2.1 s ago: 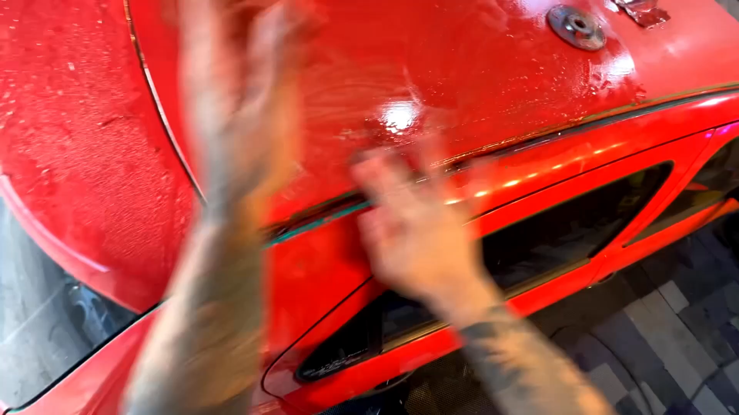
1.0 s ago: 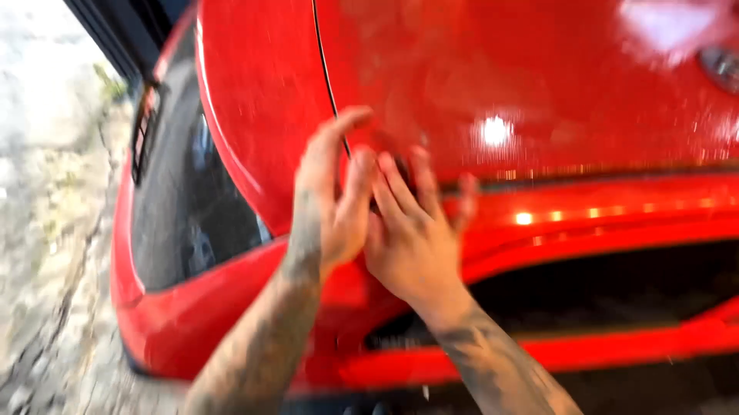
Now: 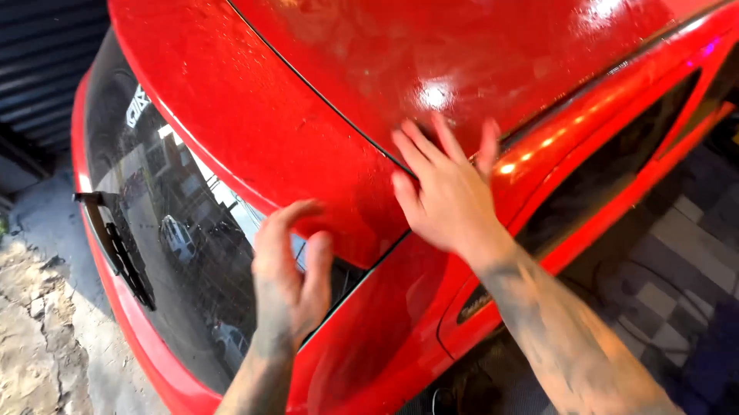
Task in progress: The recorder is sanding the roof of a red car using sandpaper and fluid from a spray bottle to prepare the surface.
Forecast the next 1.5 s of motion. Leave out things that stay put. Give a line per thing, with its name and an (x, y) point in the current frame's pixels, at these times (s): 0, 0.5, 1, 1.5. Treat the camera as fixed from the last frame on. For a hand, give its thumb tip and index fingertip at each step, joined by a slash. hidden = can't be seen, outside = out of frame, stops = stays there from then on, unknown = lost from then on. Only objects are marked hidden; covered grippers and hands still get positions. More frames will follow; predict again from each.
small dark piece of sandpaper: (452, 157) (423, 161) (379, 125) (352, 108)
left hand: (319, 237)/(310, 210) (276, 304)/(258, 264) (274, 281)/(260, 243) (323, 245)/(291, 207)
right hand: (406, 177)/(407, 140) (413, 208)/(410, 162) (377, 173)/(373, 130) (358, 139)/(346, 103)

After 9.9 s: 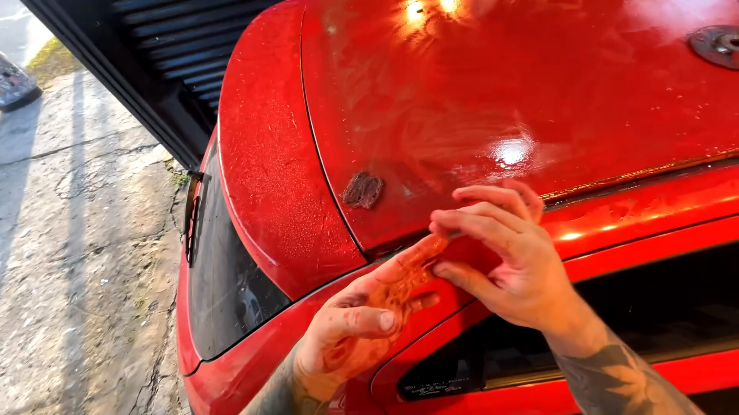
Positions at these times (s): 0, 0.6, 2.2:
small dark piece of sandpaper: (363, 190) (363, 190) (351, 163)
left hand: (386, 322)/(435, 241) (373, 324)/(432, 254) (349, 168)/(355, 160)
right hand: (440, 269)/(439, 215) (422, 269)/(424, 251) (618, 148)/(614, 152)

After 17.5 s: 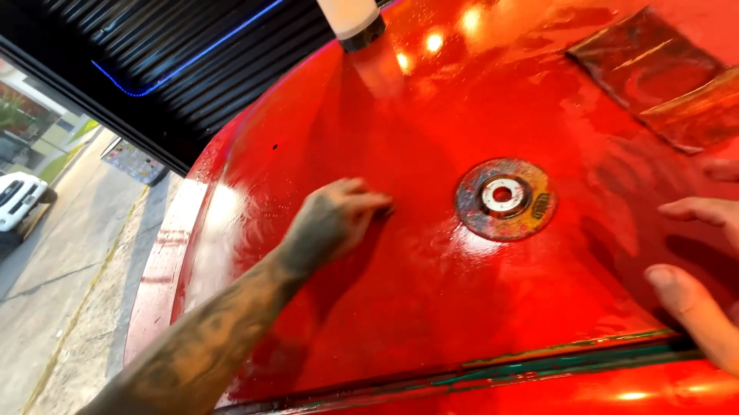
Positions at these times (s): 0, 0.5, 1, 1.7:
small dark piece of sandpaper: (382, 210) (344, 197) (410, 269) (423, 328)
left hand: (364, 195)/(373, 188) (347, 209)/(357, 203) (395, 240)/(402, 233) (392, 307)/(412, 298)
right hand: (647, 265)/(669, 213) (624, 289)/(645, 229) (628, 294)/(654, 233) (637, 308)/(662, 249)

